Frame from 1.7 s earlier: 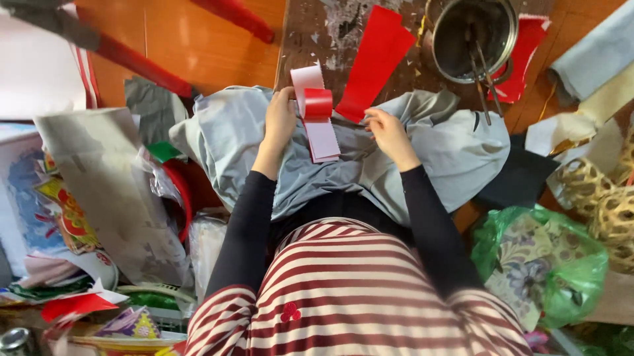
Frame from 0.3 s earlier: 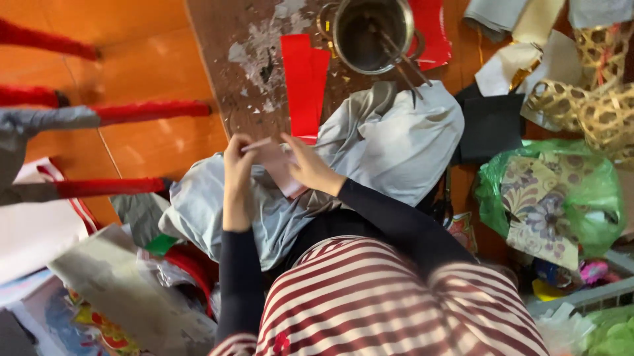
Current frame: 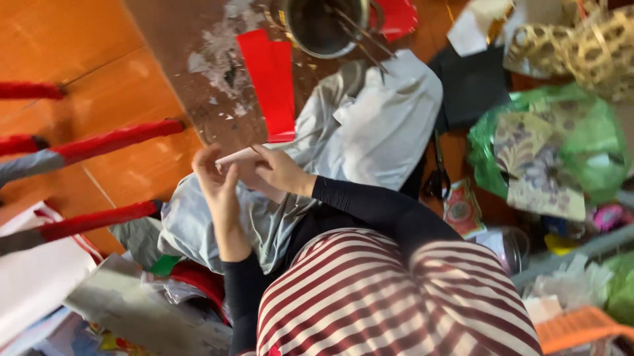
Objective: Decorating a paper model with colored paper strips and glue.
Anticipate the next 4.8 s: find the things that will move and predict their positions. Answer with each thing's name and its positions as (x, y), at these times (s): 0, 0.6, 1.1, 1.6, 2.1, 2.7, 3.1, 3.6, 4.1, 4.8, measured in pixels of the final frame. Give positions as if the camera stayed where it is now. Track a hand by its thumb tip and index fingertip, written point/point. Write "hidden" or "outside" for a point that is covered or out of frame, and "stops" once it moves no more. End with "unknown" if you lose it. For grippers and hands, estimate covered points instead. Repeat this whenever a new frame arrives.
red paper strip with white back: (250, 170) (241, 180) (283, 194) (316, 209) (329, 210) (310, 171) (289, 182) (245, 133) (243, 166) (232, 159)
black-handled pinking shears: (438, 173) (438, 173) (438, 173) (438, 173) (438, 173) (438, 173) (452, 163) (385, 135) (177, 253) (174, 252)
left hand: (236, 165)/(210, 149) (187, 155)/(199, 132) (298, 169)/(305, 159) (363, 207)/(362, 197) (372, 214)/(380, 204) (322, 169)/(317, 161) (290, 162)/(291, 150) (251, 141)/(233, 115) (239, 160)/(217, 126) (236, 164)/(215, 127)
right hand: (259, 169)/(248, 157) (449, 136)/(446, 137) (433, 167)/(446, 151) (428, 132)/(435, 114) (431, 137)/(433, 124) (428, 197)/(445, 191) (432, 182)/(450, 162) (370, 144)/(376, 114) (314, 228)/(284, 186) (323, 215)/(289, 188)

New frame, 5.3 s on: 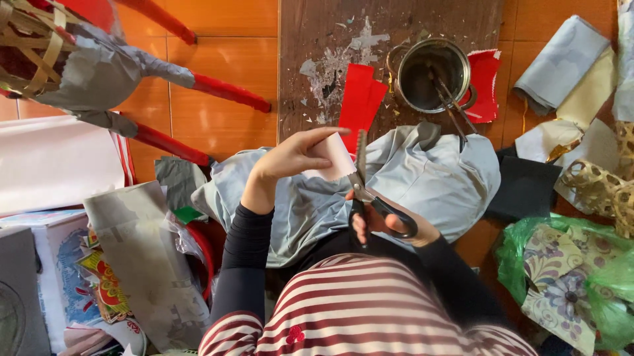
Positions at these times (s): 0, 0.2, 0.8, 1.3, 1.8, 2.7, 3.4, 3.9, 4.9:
red paper strip with white back: (335, 158) (332, 159) (348, 159) (343, 143) (319, 156) (321, 167) (359, 161) (341, 153) (316, 149)
black-handled pinking shears: (362, 192) (358, 191) (400, 166) (355, 181) (324, 202) (365, 190) (383, 189) (478, 252) (483, 271)
left hand: (329, 166)/(347, 133) (328, 167)/(342, 142) (336, 167)/(352, 144) (311, 151)/(334, 162) (320, 127)/(325, 122) (324, 133)/(334, 131) (352, 159)/(365, 158) (348, 143)/(344, 109) (299, 147)/(290, 121)
right hand: (394, 223)/(345, 200) (374, 219)/(345, 200) (370, 183)/(391, 142) (356, 175)/(348, 159) (337, 220)/(321, 195) (368, 221)/(351, 186) (383, 211)/(364, 192) (454, 259)/(487, 260) (345, 157)/(346, 154)

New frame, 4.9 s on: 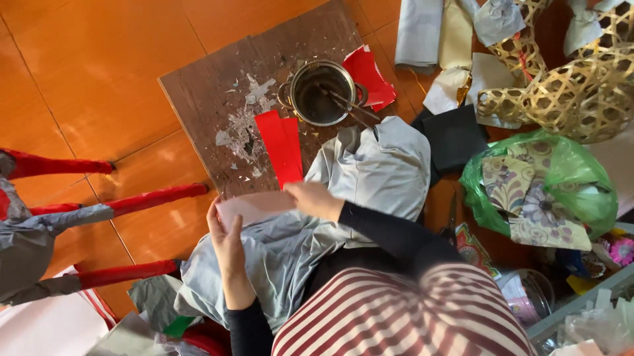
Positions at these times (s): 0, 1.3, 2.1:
red paper strip with white back: (256, 208) (291, 153) (259, 173)
wooden glue brush: (355, 115) (352, 103) (321, 136)
left hand: (239, 216)/(219, 199) (283, 177)/(283, 175) (261, 195)/(264, 194)
right hand: (286, 199)/(286, 195) (359, 114)/(359, 114) (328, 145)/(321, 147)

